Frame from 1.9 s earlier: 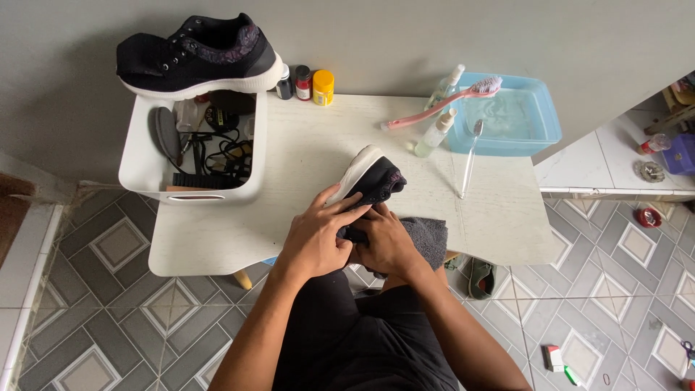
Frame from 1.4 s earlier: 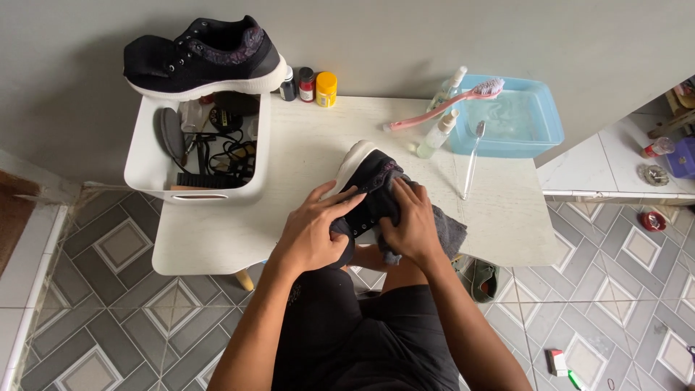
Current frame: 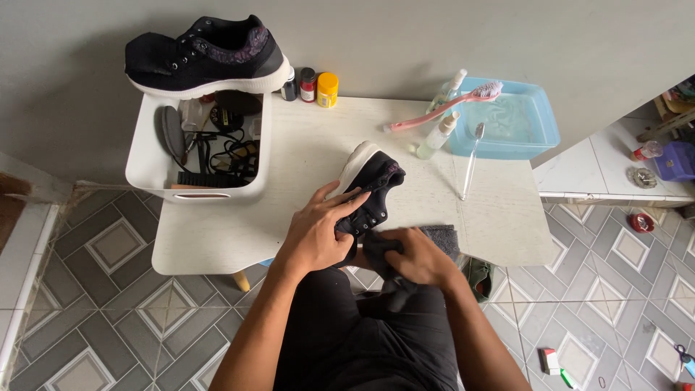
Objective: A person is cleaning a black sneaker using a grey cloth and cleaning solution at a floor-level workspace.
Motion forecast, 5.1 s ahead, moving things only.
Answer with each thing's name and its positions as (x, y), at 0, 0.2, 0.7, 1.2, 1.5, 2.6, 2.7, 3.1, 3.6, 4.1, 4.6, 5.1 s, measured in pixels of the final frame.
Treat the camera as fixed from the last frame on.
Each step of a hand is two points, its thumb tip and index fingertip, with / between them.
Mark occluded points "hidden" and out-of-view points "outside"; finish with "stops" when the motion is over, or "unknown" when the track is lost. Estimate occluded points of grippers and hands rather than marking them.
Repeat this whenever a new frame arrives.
grey cloth: (402, 258) (448, 271) (580, 304) (630, 337) (625, 296) (598, 299) (608, 321) (650, 344) (549, 241) (504, 229) stops
clear toothbrush: (471, 162) (471, 162) (471, 162) (471, 162) (471, 162) (471, 162) (471, 162) (471, 162) (471, 162) (471, 162) (471, 162) (508, 150)
right hand: (388, 260)/(381, 254) (458, 271)/(442, 246) (649, 286)/(651, 280) outside (678, 290)/(691, 270) outside outside outside (604, 218)/(579, 216) (517, 230)/(538, 216) (502, 193)/(515, 184) (508, 169)/(510, 158)

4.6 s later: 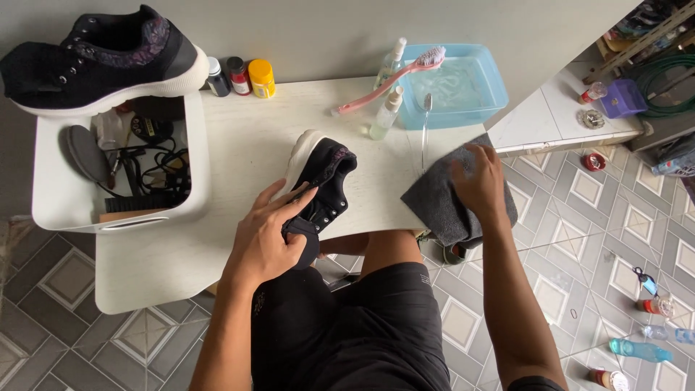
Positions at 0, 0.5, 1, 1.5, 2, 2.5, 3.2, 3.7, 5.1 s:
clear toothbrush: (425, 133) (454, 113) (447, 87) (446, 135) (346, 194) (364, 172) (354, 195) (366, 178) (448, 91)
left hand: (290, 237)/(318, 187) (288, 235)/(315, 185) (288, 232)/(313, 180) (283, 229)/(307, 180) (285, 231)/(311, 183) (280, 231)/(308, 181) (279, 230)/(309, 182) (277, 229)/(307, 181) (274, 228)/(305, 177)
right hand: (455, 158)/(467, 146) (458, 132)/(458, 121) (466, 100)/(456, 89) (464, 143)/(461, 139) (357, 198)/(352, 194) (373, 170)/(368, 167) (364, 195)/(359, 191) (374, 182)/(372, 175) (461, 95)/(457, 93)

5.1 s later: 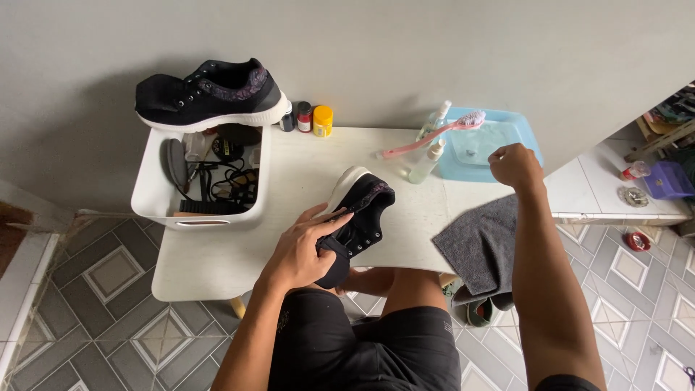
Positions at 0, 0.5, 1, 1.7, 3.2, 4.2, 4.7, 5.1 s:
clear toothbrush: (488, 156) (447, 212) (406, 217) (388, 237) (390, 259) (381, 271) (394, 248) (389, 239)
left hand: (321, 251)/(354, 211) (320, 253)/(353, 215) (322, 255)/(354, 220) (326, 257)/(359, 224) (329, 257)/(358, 223) (334, 262)/(360, 231) (333, 258)/(359, 227) (330, 255)/(357, 223)
right hand: (500, 162)/(495, 160) (463, 225)/(461, 219) (413, 225)/(408, 218) (395, 242)/(390, 237) (398, 272)/(395, 262) (390, 279)/(389, 281) (398, 254)/(394, 246) (396, 245)/(390, 239)

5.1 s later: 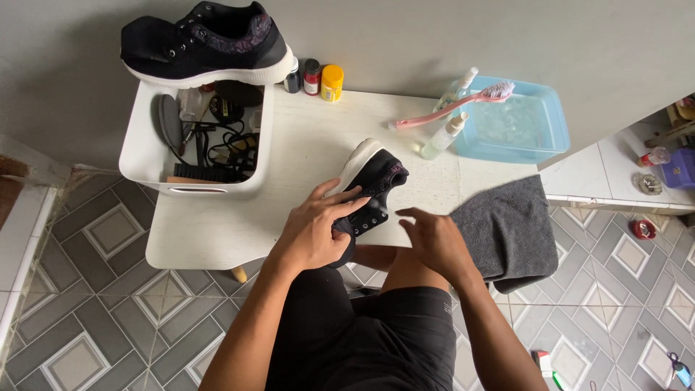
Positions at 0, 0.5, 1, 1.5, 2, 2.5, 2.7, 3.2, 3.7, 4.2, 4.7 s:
black sneaker with white sole: (366, 191) (366, 194) (364, 194) (364, 195) (362, 213) (364, 211) (368, 203) (369, 200) (367, 193) (364, 192) (355, 192)
clear toothbrush: (399, 216) (401, 217) (413, 211) (390, 225) (397, 235) (415, 241) (427, 237) (436, 224) (417, 231) (456, 219) (434, 193)
left hand: (336, 232)/(366, 199) (335, 234)/(368, 199) (332, 233)/(365, 196) (330, 234)/(365, 198) (332, 243)/(323, 240) (332, 237)/(326, 208) (339, 221)/(337, 189) (340, 230)/(341, 189) (337, 211)/(339, 198) (335, 209)/(340, 203) (318, 215)/(319, 194)
right hand: (406, 223)/(399, 216) (410, 226)/(403, 220) (416, 219)/(411, 213) (400, 233)/(394, 226) (399, 238)/(396, 232) (410, 248)/(410, 234) (433, 255)/(432, 244) (441, 236)/(438, 228) (428, 244)/(422, 237) (465, 241)/(464, 226) (443, 165)/(476, 134)

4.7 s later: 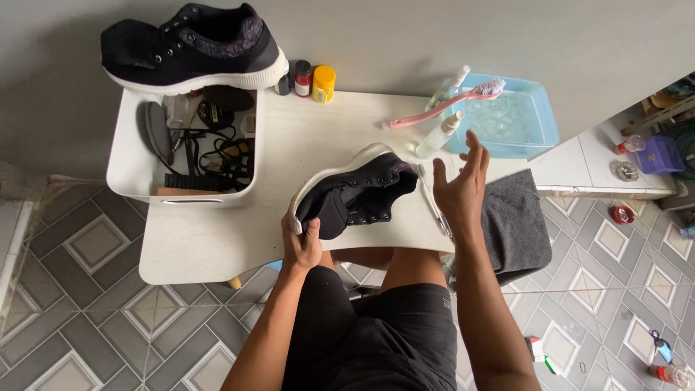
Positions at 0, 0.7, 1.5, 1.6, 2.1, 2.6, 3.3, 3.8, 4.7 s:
clear toothbrush: (432, 200) (432, 200) (432, 200) (432, 200) (432, 200) (432, 200) (433, 193) (431, 206) (410, 204)
small clear spray bottle with tan collar: (438, 136) (425, 210) (415, 222) (414, 219) (453, 199) (456, 147) (450, 148) stops
left hand: (316, 218)/(316, 197) (326, 226)/(321, 187) (332, 229)/(327, 190) (331, 229)/(326, 189) (324, 223)/(320, 184) (312, 213)/(308, 181) (315, 214)/(307, 181) (320, 214)/(316, 181) (327, 210)/(328, 178)
right hand: (437, 163)/(469, 132) (422, 225)/(430, 185) (401, 223)/(408, 197) (400, 224)/(411, 190) (441, 200)/(467, 167) (445, 143)/(470, 121) (438, 203)/(439, 201) (439, 217)/(435, 207) (420, 209)/(409, 201)

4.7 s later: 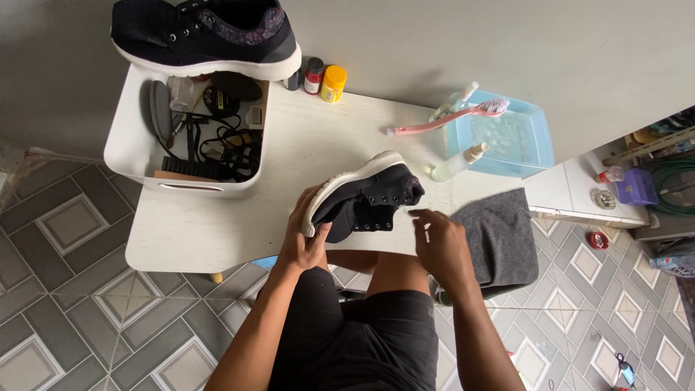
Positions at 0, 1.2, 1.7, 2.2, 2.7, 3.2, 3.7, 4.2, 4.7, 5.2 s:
clear toothbrush: (413, 217) (416, 228) (393, 246) (412, 234) (422, 229) (389, 246) (391, 241) (414, 228) (378, 242) (391, 233)
left hand: (330, 218)/(334, 185) (338, 229)/(340, 191) (343, 229)/(346, 193) (337, 228)/(341, 190) (332, 218)/(337, 186) (334, 224)/(340, 191) stops
right hand: (420, 223)/(411, 213) (421, 234)/(414, 226) (401, 254)/(394, 252) (419, 244)/(413, 236) (427, 236)/(422, 227) (401, 249)/(394, 247) (397, 251)/(389, 245) (416, 232)/(410, 228) (385, 252)/(379, 247) (389, 238)/(384, 240)

